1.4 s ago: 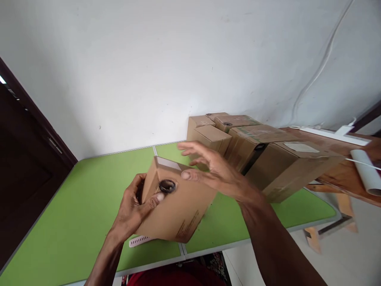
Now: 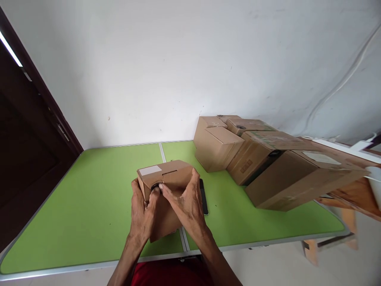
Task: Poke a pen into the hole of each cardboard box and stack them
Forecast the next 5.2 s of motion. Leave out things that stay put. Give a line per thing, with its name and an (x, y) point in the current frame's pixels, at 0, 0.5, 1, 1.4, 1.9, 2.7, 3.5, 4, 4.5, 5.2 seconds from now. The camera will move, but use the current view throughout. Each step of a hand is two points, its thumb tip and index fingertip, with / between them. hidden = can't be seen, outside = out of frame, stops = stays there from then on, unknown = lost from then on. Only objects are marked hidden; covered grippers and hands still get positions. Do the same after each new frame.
flat cardboard box with white label and printed text: (167, 196) (161, 200) (143, 185) (138, 182) (133, 182) (151, 189) (166, 205) (167, 206) stops
clear pen with black cap: (181, 165) (181, 165) (181, 165) (181, 165) (181, 165) hidden (185, 190) (181, 192) (189, 195) (190, 195)
left hand: (155, 184)/(149, 183) (156, 188)/(145, 185) (137, 182)/(129, 178) (131, 180)/(123, 176) (126, 180)/(117, 178) (139, 186)/(133, 182) (154, 194)/(151, 183) (154, 194)/(152, 185) stops
right hand: (162, 183)/(186, 166) (159, 185)/(180, 165) (198, 173)/(201, 168) (223, 186)/(223, 188) (195, 181)/(189, 183) (171, 175)/(172, 171) (167, 188)/(163, 183) (165, 187)/(161, 183) (172, 187)/(166, 186) (170, 190)/(167, 194)

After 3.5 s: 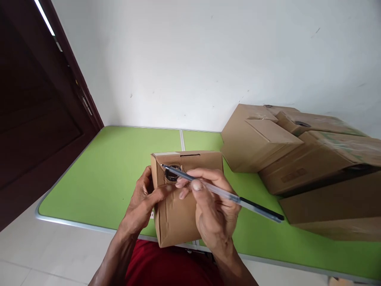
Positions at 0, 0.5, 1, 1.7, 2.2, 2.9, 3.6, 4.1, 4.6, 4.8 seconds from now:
flat cardboard box with white label and printed text: (185, 199) (183, 199) (186, 202) (185, 201) (185, 202) (185, 203) (157, 181) (151, 179) (180, 190) (187, 190)
clear pen with black cap: (221, 193) (210, 190) (220, 197) (220, 196) (230, 194) (234, 191) (207, 173) hidden hidden hidden
left hand: (173, 184)/(169, 171) (172, 183)/(169, 173) (173, 186)/(170, 174) (172, 184)/(169, 174) (172, 185)/(170, 174) (173, 186)/(170, 176) (138, 171)/(139, 171) (135, 169)/(135, 170) (165, 173)/(161, 164) (175, 176)/(169, 168)
right hand: (193, 183)/(188, 175) (186, 179)/(183, 174) (195, 181)/(188, 178) (192, 183)/(186, 187) (203, 178)/(197, 183) (210, 174)/(204, 175) (200, 168)/(193, 161) unknown

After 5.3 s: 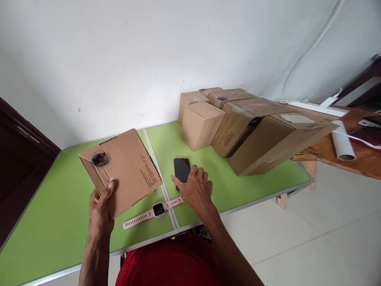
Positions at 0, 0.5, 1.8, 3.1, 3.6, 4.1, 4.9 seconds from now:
flat cardboard box with white label and printed text: (121, 172) (107, 179) hidden (139, 176) (138, 176) (144, 171) (194, 175)
black smartphone: (182, 171) (186, 177) (148, 183) (171, 185) (192, 176) stops
left hand: (116, 183)/(113, 182) (107, 189)/(107, 187) unknown
right hand: (173, 175)/(188, 168) (181, 180)/(195, 173) (176, 162)/(135, 182) (197, 167)/(160, 178) (190, 165)/(185, 172) (189, 167)/(191, 173) (212, 183)/(195, 156)

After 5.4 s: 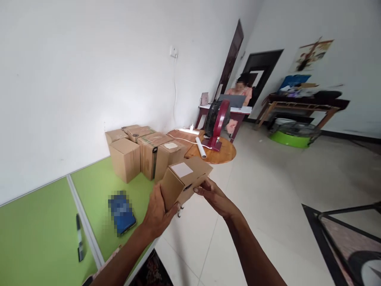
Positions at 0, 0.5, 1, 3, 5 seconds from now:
flat cardboard box with white label and printed text: (185, 181) (185, 168) (148, 204) stops
small plain cardboard box with corner hole: (125, 160) (125, 160) (125, 160) outside outside
left hand: (176, 203)/(164, 183) (180, 193)/(171, 180) (134, 177)/(123, 167) unknown
right hand: (193, 188)/(189, 175) (193, 169)/(193, 168) (167, 191)/(171, 193) (39, 240)/(44, 209) (68, 222)/(57, 216)

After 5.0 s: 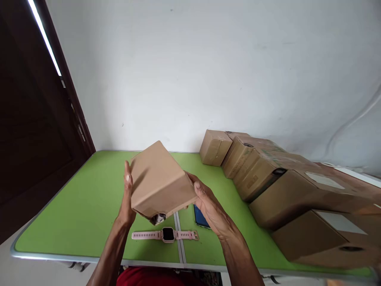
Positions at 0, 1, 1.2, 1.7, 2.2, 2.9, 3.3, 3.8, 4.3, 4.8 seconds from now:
small plain cardboard box with corner hole: (161, 183) (155, 185) (147, 187) (149, 198) (144, 190) (143, 199) (140, 201) (154, 195) (151, 188) (152, 189)
left hand: (123, 175)/(122, 160) (138, 184)/(133, 176) (134, 191)/(131, 193) (139, 196)/(124, 189) (140, 180)/(128, 177) (137, 186)/(128, 187) (131, 185)/(126, 195) (148, 212)/(135, 173) (142, 206)/(131, 173) (142, 208)/(133, 174)
right hand: (193, 181)/(179, 172) (177, 169)/(162, 166) (170, 154)/(152, 169) (159, 158)/(150, 177) (158, 170)/(153, 166) (150, 179)/(147, 166) (135, 190)/(135, 170) (153, 174)/(147, 163) (197, 208)/(209, 208) (188, 200)/(187, 193)

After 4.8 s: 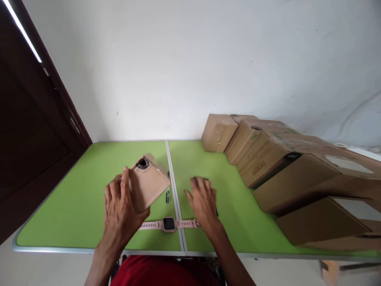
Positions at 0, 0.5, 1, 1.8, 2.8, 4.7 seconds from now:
clear pen with black cap: (168, 189) (179, 187) (193, 186) (181, 184) (213, 183) (180, 184)
left hand: (140, 201)/(127, 167) (145, 197)/(126, 165) (147, 200)/(133, 169) (148, 200)/(135, 169) (147, 201)/(130, 169) (149, 198)/(129, 165)
right hand: (189, 189)/(188, 182) (171, 171)/(174, 172) (165, 171)/(160, 167) (155, 173)/(148, 172) (185, 164)/(183, 157) (190, 229)/(188, 213)

